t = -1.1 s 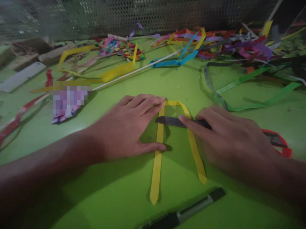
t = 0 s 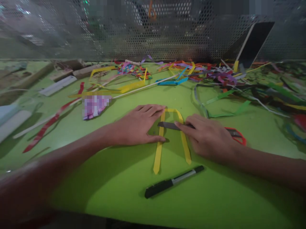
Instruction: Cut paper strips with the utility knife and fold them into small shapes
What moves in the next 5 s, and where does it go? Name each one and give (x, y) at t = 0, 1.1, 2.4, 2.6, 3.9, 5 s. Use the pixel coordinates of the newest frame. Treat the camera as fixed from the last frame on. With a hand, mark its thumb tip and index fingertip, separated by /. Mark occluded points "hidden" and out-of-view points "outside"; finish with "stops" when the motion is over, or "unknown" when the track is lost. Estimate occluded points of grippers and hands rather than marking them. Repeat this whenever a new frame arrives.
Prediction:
yellow paper strip: (171, 110) (171, 109) (138, 92) (138, 94) (138, 91) (137, 94)
orange utility knife: (203, 131) (201, 128) (215, 115) (208, 113) (187, 119) (175, 121)
left hand: (168, 140)/(166, 109) (168, 116)/(166, 108) (145, 107)/(143, 102) (145, 107)/(142, 103) (151, 111)/(152, 93) (145, 114)/(151, 95)
right hand: (192, 127)/(175, 122) (187, 128)/(175, 124) (202, 112)/(195, 109) (197, 110)/(190, 107) (168, 115)/(166, 115) (170, 122)/(161, 116)

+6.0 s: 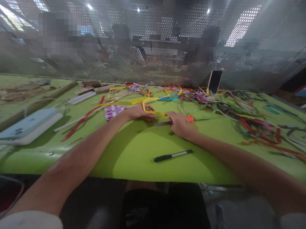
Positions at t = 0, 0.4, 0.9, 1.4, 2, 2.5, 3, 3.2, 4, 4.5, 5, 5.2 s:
yellow paper strip: (144, 104) (143, 104) (145, 103) (145, 105) (148, 101) (159, 101) (158, 100) (157, 99) (168, 110) (168, 112) (168, 114) (167, 115)
orange utility knife: (174, 122) (174, 123) (173, 123) (174, 121) (177, 119) (179, 116) (199, 97) (183, 116) (179, 130) stops
left hand: (155, 118)/(154, 112) (157, 114)/(153, 114) (157, 115)/(152, 115) (155, 117)/(150, 117) (151, 110)/(147, 111) (155, 109)/(159, 104) (159, 103)/(155, 106) (159, 104)/(155, 104) (170, 115)/(166, 113) (169, 116)/(166, 115) (170, 118)/(166, 117) (169, 118)/(165, 117)
right hand: (172, 121)/(165, 116) (172, 121)/(164, 118) (172, 120)/(164, 118) (174, 120)/(166, 118) (176, 118)/(169, 116) (178, 115)/(168, 112) (190, 98)/(188, 92) (176, 116)/(174, 111) (166, 112)/(169, 114) (166, 114)/(170, 116) (172, 104)/(177, 107) (183, 95)/(187, 98)

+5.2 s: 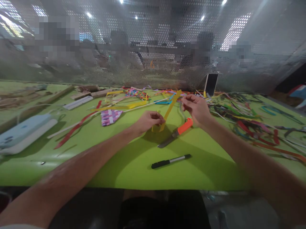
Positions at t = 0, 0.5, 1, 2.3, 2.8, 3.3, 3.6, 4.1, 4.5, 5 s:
yellow paper strip: (164, 118) (158, 112) (159, 116) (161, 114) (160, 115) (158, 115) (155, 117) (154, 118) (151, 117) (145, 120)
left hand: (166, 122)/(163, 121) (161, 116)/(157, 115) (163, 118)/(165, 115) (158, 112)/(154, 117) (160, 119)/(160, 120) (159, 116)/(156, 119) (159, 120)/(157, 120) (160, 121)/(159, 122) (163, 114)/(160, 117) unknown
right hand: (179, 99)/(183, 101) (171, 106)/(177, 113) (166, 111)/(172, 117) (169, 116)/(172, 118) (171, 116)/(172, 119) (170, 117)/(174, 118) (181, 109)/(183, 109) (180, 112)/(183, 112) stops

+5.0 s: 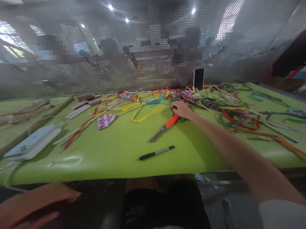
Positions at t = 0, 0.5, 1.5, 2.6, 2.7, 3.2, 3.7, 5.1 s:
right hand: (169, 110)/(171, 108) (169, 110)/(171, 108) (169, 113)/(167, 113) (169, 122)/(165, 123) (169, 123)/(165, 124) (167, 127)/(161, 127) (162, 128)/(161, 131) (165, 125)/(164, 128)

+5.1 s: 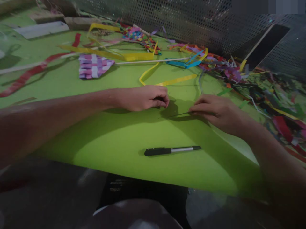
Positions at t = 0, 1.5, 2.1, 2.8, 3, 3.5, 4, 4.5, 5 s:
orange utility knife: (195, 112) (194, 108) (183, 100) (182, 101) stops
right hand: (195, 110)/(188, 113) (193, 107)/(186, 110) (182, 99)/(174, 103) (180, 101)/(172, 104) (180, 101)/(172, 104) (179, 103)/(172, 103) (179, 103)/(170, 104) (180, 103)/(169, 104) (183, 104)/(171, 104)

